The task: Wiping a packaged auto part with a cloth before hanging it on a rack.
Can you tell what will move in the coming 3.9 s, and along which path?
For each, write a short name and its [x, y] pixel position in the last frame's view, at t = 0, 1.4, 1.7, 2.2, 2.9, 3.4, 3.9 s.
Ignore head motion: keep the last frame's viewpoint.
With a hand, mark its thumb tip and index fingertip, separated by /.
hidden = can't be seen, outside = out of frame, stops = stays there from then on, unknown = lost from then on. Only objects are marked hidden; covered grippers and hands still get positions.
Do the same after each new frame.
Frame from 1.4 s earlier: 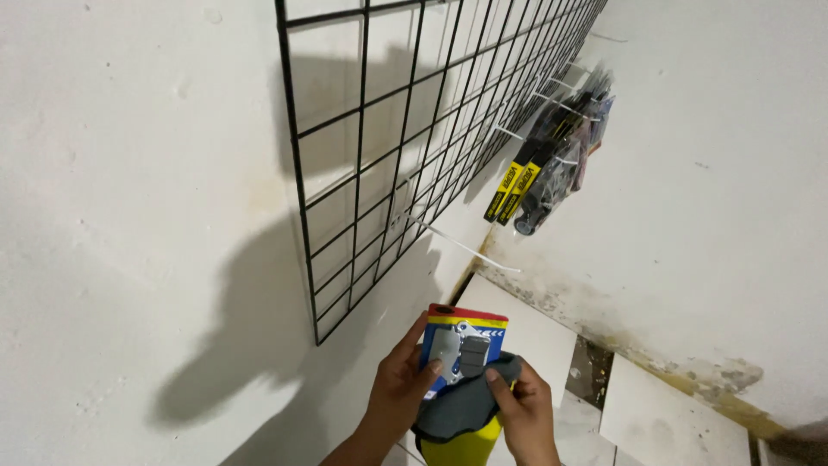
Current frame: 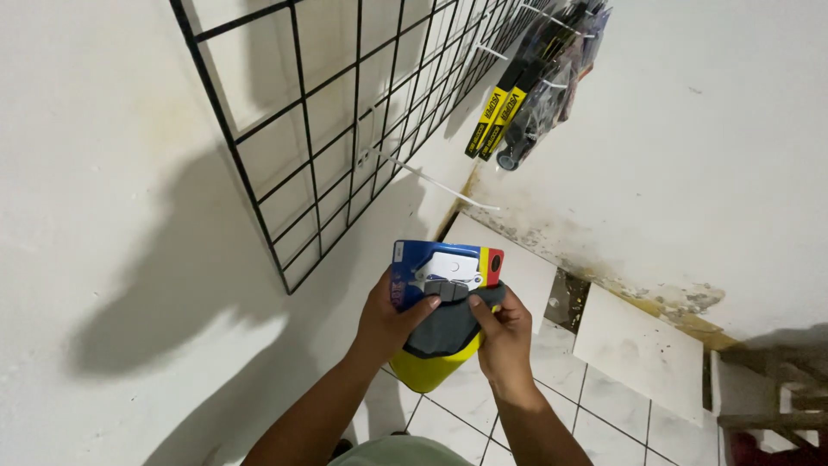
blue brake pad package: [448, 274] [427, 285] [426, 279] [434, 293] stops
gray and yellow cloth: [441, 342] [440, 340] [425, 349] [439, 357] [436, 355] [443, 345] [432, 358]
left hand: [435, 306]/[422, 273] [410, 311]/[402, 275] [411, 310]/[402, 276] [416, 322]/[411, 286] stops
right hand: [473, 302]/[472, 290] [468, 288]/[467, 288] [451, 302]/[452, 297] [465, 299]/[466, 306] [471, 297]/[467, 307] [463, 305]/[466, 294] [462, 305]/[462, 303]

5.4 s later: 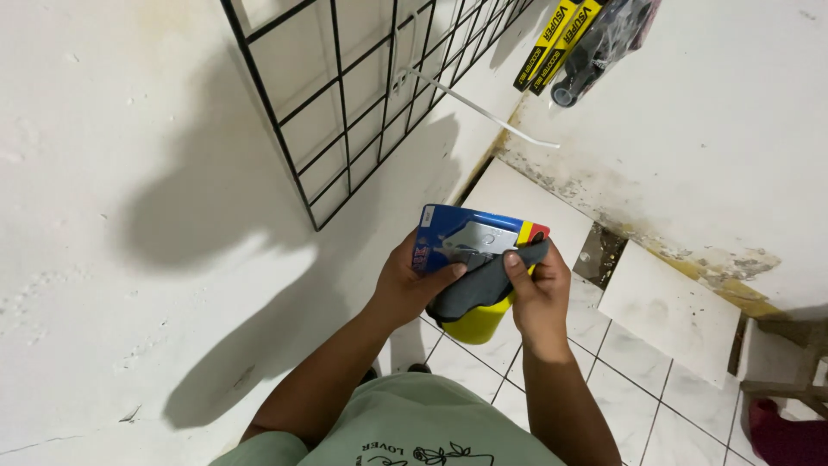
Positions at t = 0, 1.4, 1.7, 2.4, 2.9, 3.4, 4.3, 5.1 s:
blue brake pad package: [479, 243] [475, 241] [466, 234] [461, 238] [461, 235] [469, 238] stops
gray and yellow cloth: [479, 298] [481, 293] [463, 299] [468, 302] [462, 300] [469, 296] [487, 295] [473, 299]
left hand: [460, 271]/[458, 237] [457, 269]/[453, 236] [450, 262]/[442, 233] [448, 262]/[435, 233] [445, 260]/[435, 231] [452, 266]/[446, 240] stops
right hand: [507, 254]/[510, 253] [514, 242]/[512, 255] [487, 254]/[490, 259] [487, 259]/[488, 257] [486, 259]/[486, 253] [500, 261]/[498, 246] [517, 261]/[512, 246] [502, 257]/[498, 251]

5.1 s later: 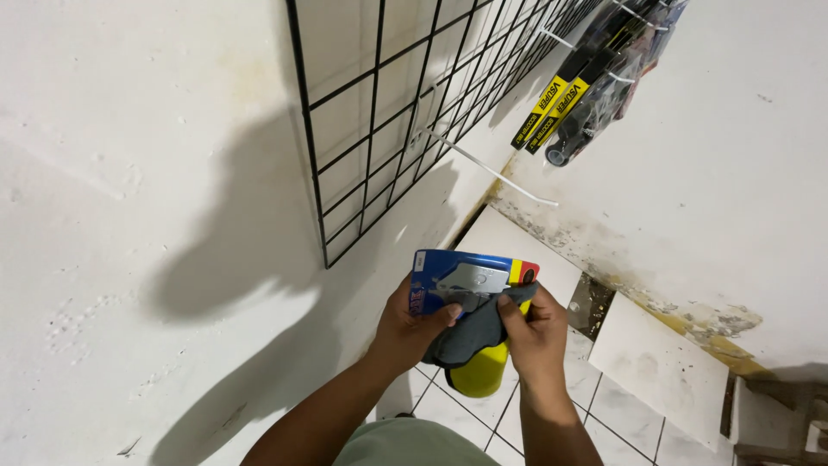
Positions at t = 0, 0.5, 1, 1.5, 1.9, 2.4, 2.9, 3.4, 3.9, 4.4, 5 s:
blue brake pad package: [472, 285] [471, 287] [476, 293] [473, 297] [470, 284] [481, 290] [464, 279] [475, 287] [458, 270] [466, 265] [466, 268]
gray and yellow cloth: [475, 342] [469, 346] [476, 352] [466, 361] [466, 354] [469, 352] [457, 351] [484, 346] [460, 335] [463, 346] [467, 348]
left hand: [455, 312]/[448, 288] [457, 314]/[452, 280] [458, 319]/[453, 286] [455, 327]/[451, 288] [452, 309]/[445, 272] [460, 317]/[456, 280] [448, 300]/[439, 270] [458, 313]/[446, 265] [442, 280]/[442, 246] [452, 296]/[416, 236] [451, 298]/[416, 238]
right hand: [503, 301]/[500, 295] [500, 298]/[497, 303] [500, 313]/[503, 305] [517, 306]/[509, 314] [491, 313]/[498, 311] [502, 303]/[507, 309] [484, 309]/[486, 297] [517, 293]/[516, 296] [482, 299]/[491, 296] [486, 299]/[493, 305] [488, 301]/[489, 303]

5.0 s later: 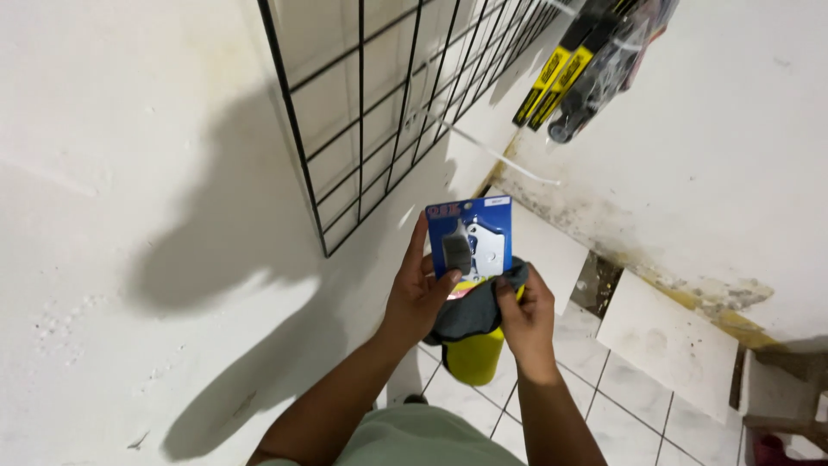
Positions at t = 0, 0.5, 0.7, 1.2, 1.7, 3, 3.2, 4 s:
blue brake pad package: [471, 246] [468, 243] [468, 245] [470, 246] [462, 245] [483, 240] [482, 232] [483, 243]
gray and yellow cloth: [474, 326] [470, 324] [472, 325] [475, 326] [456, 332] [470, 324] [459, 321] [481, 325]
left hand: [456, 276]/[419, 217] [453, 279]/[417, 217] [451, 280]/[415, 219] [452, 280]/[415, 218] [450, 284]/[409, 232] [467, 281]/[423, 224] [466, 278]/[422, 222] [461, 277]/[431, 215]
right hand: [494, 279]/[494, 281] [491, 279]/[492, 283] [497, 278]/[492, 285] [492, 278]/[491, 280] [464, 294]/[488, 271] [493, 281]/[504, 277] [477, 278]/[496, 270] [498, 281]/[502, 293]

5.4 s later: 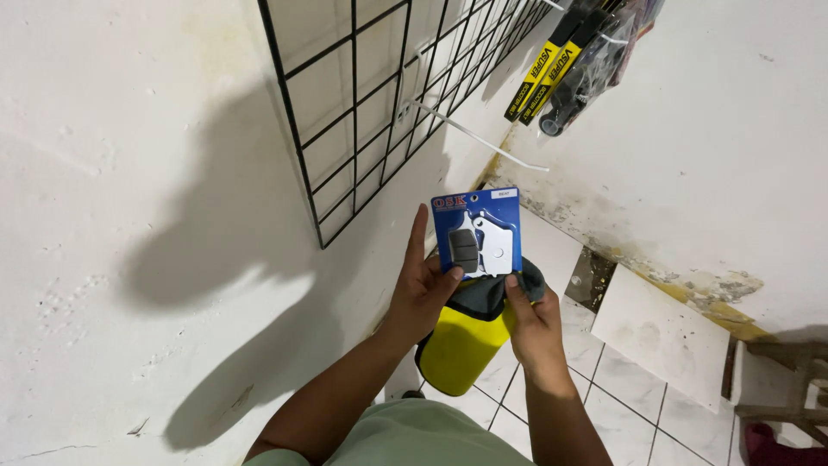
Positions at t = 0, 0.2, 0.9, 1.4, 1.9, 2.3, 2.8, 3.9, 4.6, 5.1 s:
blue brake pad package: [477, 238] [475, 236] [492, 243] [488, 244] [496, 263] [485, 248] [485, 267] [489, 262] [497, 246] [509, 228]
gray and yellow cloth: [470, 329] [467, 320] [477, 322] [479, 326] [496, 328] [469, 324] [481, 327] [485, 325] [481, 311] [483, 299]
left hand: [459, 275]/[421, 212] [455, 273]/[423, 214] [471, 278]/[442, 213] [463, 273]/[438, 209] [466, 286]/[467, 223] [459, 274]/[446, 212] [457, 295]/[447, 237] [460, 290]/[457, 237] [471, 272]/[462, 220] [482, 255]/[476, 198]
right hand: [510, 271]/[500, 286] [502, 278]/[494, 288] [500, 279]/[507, 290] [502, 281]/[502, 298] [525, 282]/[528, 302] [498, 286]/[496, 310] [513, 283]/[507, 306] [512, 291]/[509, 305] [517, 267]/[506, 282] [530, 253]/[519, 267]

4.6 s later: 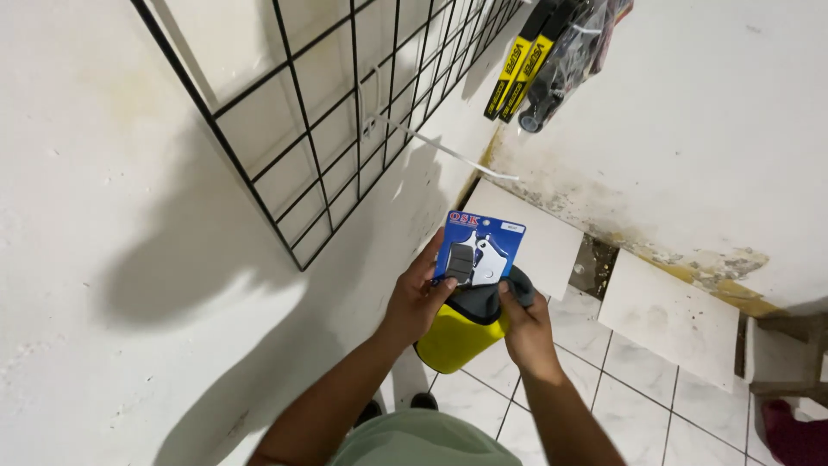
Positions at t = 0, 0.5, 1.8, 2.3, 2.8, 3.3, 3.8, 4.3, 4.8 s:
blue brake pad package: [477, 255] [485, 237] [494, 252] [496, 259] [477, 249] [473, 254] [475, 262] [482, 269] [476, 256]
gray and yellow cloth: [467, 322] [466, 312] [488, 322] [490, 315] [470, 311] [475, 307] [476, 316] [488, 316] [484, 308]
left hand: [454, 284]/[440, 232] [460, 268]/[449, 210] [466, 289]/[454, 229] [464, 296]/[453, 232] [456, 286]/[453, 263] [458, 292]/[441, 243] [449, 304]/[445, 257] [457, 308]/[458, 266] [459, 295]/[450, 257]
right hand: [500, 274]/[490, 291] [510, 260]/[500, 276] [530, 268]/[519, 280] [530, 258]/[528, 264] [502, 263]/[509, 260] [499, 270]/[506, 267] [512, 261]/[514, 270] [513, 265]/[523, 278] [523, 255]/[524, 261]

